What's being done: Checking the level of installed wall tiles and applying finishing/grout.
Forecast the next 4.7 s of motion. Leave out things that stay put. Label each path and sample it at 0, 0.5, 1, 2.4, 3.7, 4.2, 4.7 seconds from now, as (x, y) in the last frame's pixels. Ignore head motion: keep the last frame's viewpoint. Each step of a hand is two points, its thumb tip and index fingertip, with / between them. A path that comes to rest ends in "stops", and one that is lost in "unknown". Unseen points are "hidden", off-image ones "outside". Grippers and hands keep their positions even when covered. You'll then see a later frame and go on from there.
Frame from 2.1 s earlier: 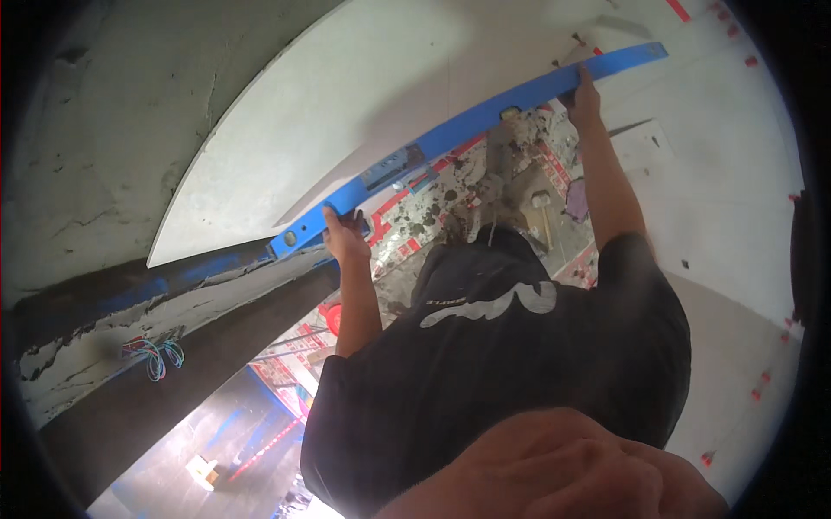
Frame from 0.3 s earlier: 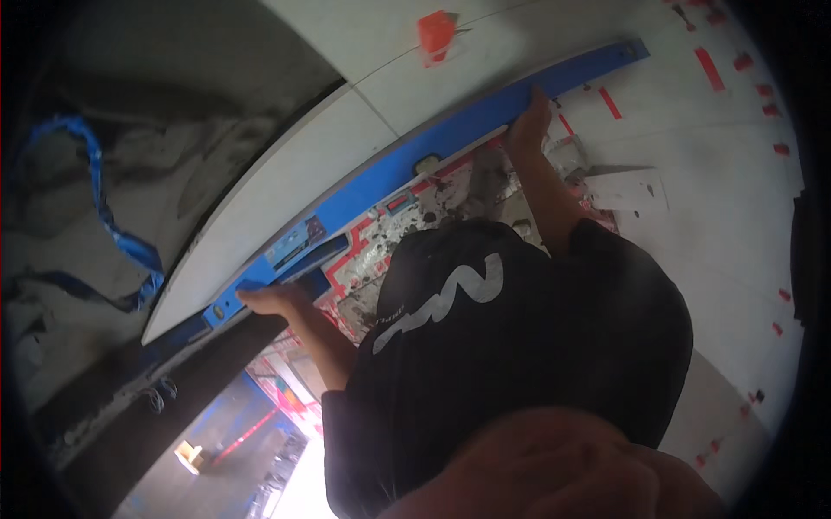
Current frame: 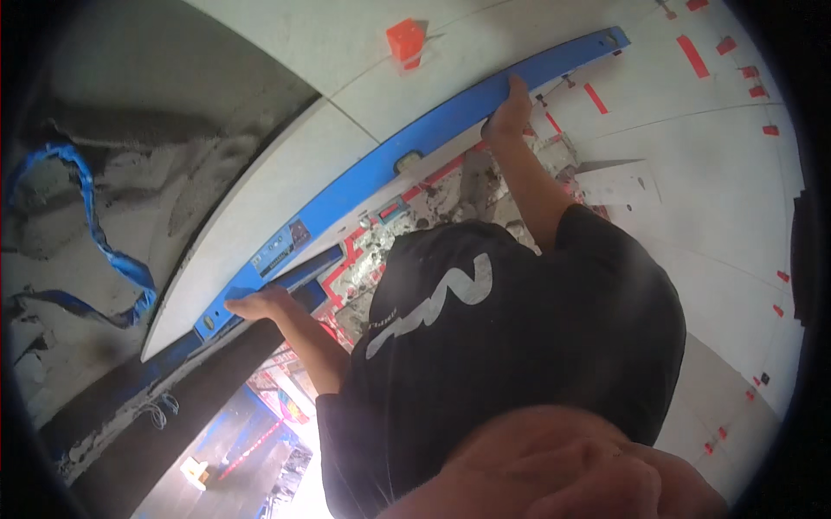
long blue spirit level: (396, 156) (386, 150) (554, 204) (489, 212) stops
left hand: (225, 296)/(226, 280) (246, 290)/(251, 278) (396, 365)/(391, 368) (413, 386)/(415, 391) unknown
right hand: (513, 80)/(508, 75) (510, 90)/(516, 80) (537, 195)/(551, 180) (479, 260)/(487, 258) (483, 234)/(486, 236) (465, 230)/(468, 230) (451, 208)/(453, 205)

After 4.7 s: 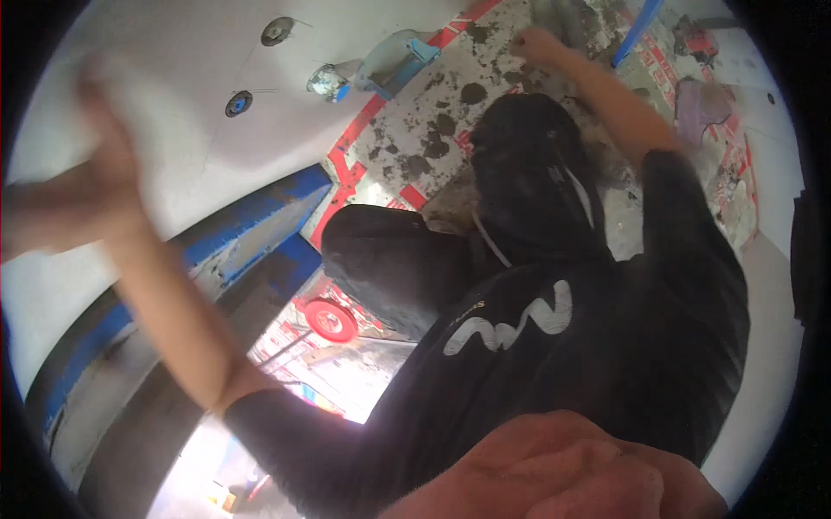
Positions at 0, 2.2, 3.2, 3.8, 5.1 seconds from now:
right hand: (513, 49)/(514, 46) (624, 93)/(625, 83) (579, 47)/(565, 40) (589, 80)/(582, 49) unknown

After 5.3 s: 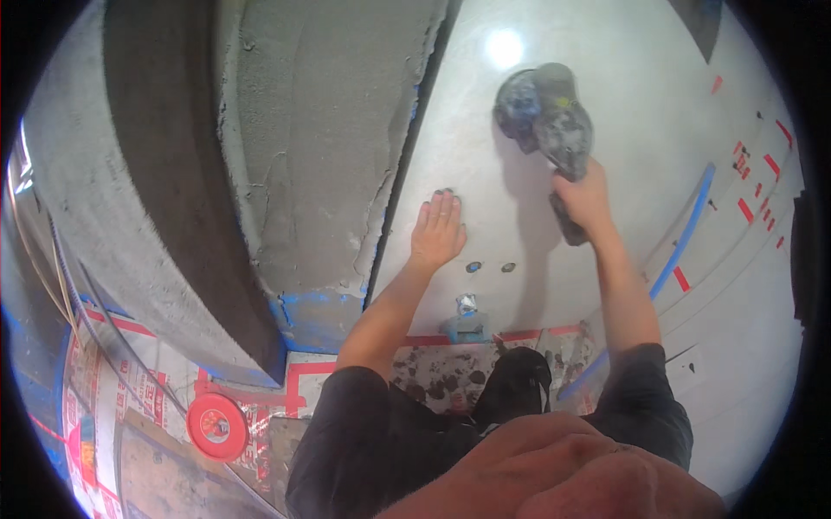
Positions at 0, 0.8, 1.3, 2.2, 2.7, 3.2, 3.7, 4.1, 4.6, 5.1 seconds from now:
cordless suction tile vibrator: (551, 130) (628, 66) (598, 28) (659, 135) (533, 222) (520, 193) (423, 328) (411, 357) (415, 324) (416, 347)
left hand: (461, 231)/(455, 202) (448, 237)/(444, 215) (443, 240)/(436, 212) (428, 246)/(416, 222) (428, 251)/(422, 234) (429, 252)/(429, 238) (383, 326)/(387, 319) (369, 339)/(379, 346) (387, 316)/(394, 319) (380, 336)/(387, 340)
right hand: (558, 175)/(562, 170) (629, 104)/(631, 105) (593, 36)/(599, 46) (656, 155)/(656, 161) (526, 255)/(539, 241) (509, 238)/(521, 226) (448, 356)/(449, 342) (428, 381)/(429, 363) (421, 350)/(426, 328) (430, 362)/(432, 342)

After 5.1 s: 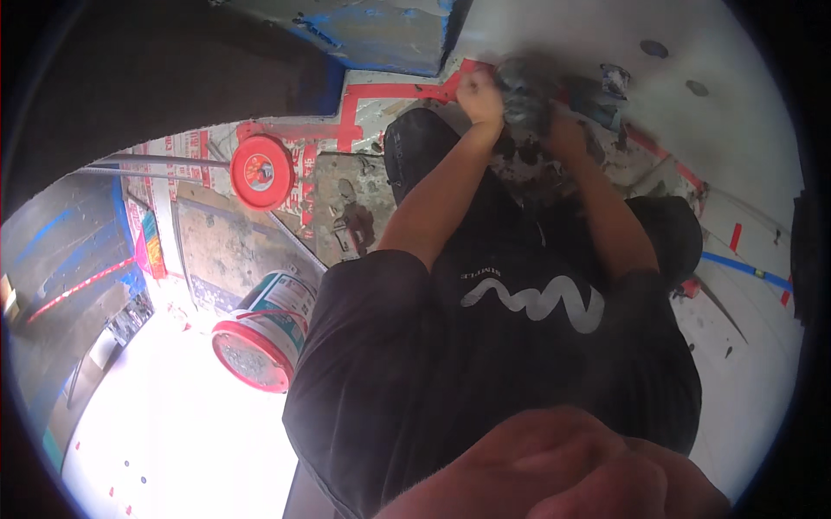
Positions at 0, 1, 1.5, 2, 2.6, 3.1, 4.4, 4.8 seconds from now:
cordless suction tile vibrator: (526, 101) (535, 83) (539, 90) (571, 59) (566, 62) (542, 86) (585, 134) (706, 151)
left hand: (478, 71)/(488, 79) (451, 71)/(466, 67) (457, 65)/(472, 62) (559, 61)/(550, 67) (544, 66)/(537, 67) (525, 37)/(509, 52) unknown
right hand: (537, 126)/(550, 103) (549, 115)/(556, 94) (556, 123)/(564, 94) (547, 95)/(557, 73) (541, 103)/(553, 85) (532, 117)/(551, 97) (563, 165)/(573, 157) (685, 149)/(678, 145)

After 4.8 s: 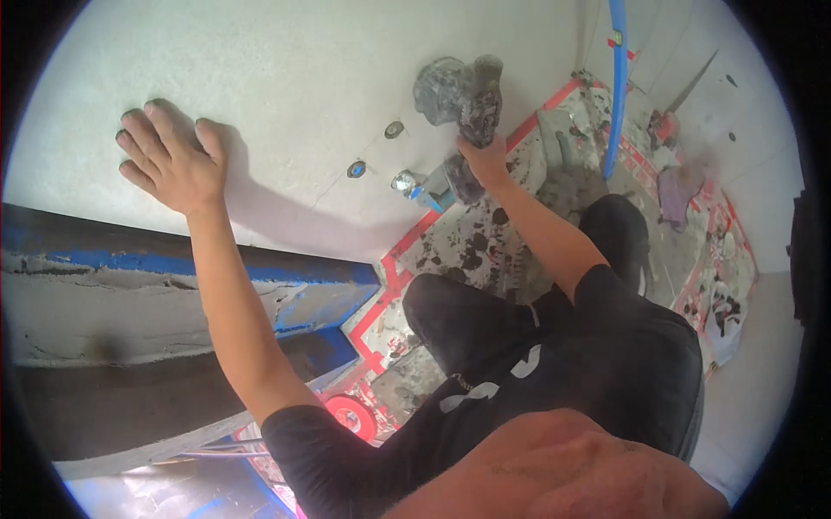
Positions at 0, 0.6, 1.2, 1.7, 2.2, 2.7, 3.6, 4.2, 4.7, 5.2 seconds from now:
cordless suction tile vibrator: (467, 110) (446, 77) outside outside hidden (263, 98) (194, 117) hidden (358, 49) outside
left hand: (202, 117)/(155, 104) (200, 126)/(145, 116) (234, 172)/(183, 179) (240, 169)/(187, 173) (240, 157)/(189, 156) (144, 76)/(150, 95) (80, 106)/(100, 112) unknown
right hand: (460, 139)/(462, 141) (450, 117)/(451, 109) (423, 4)/(428, 4) outside unknown

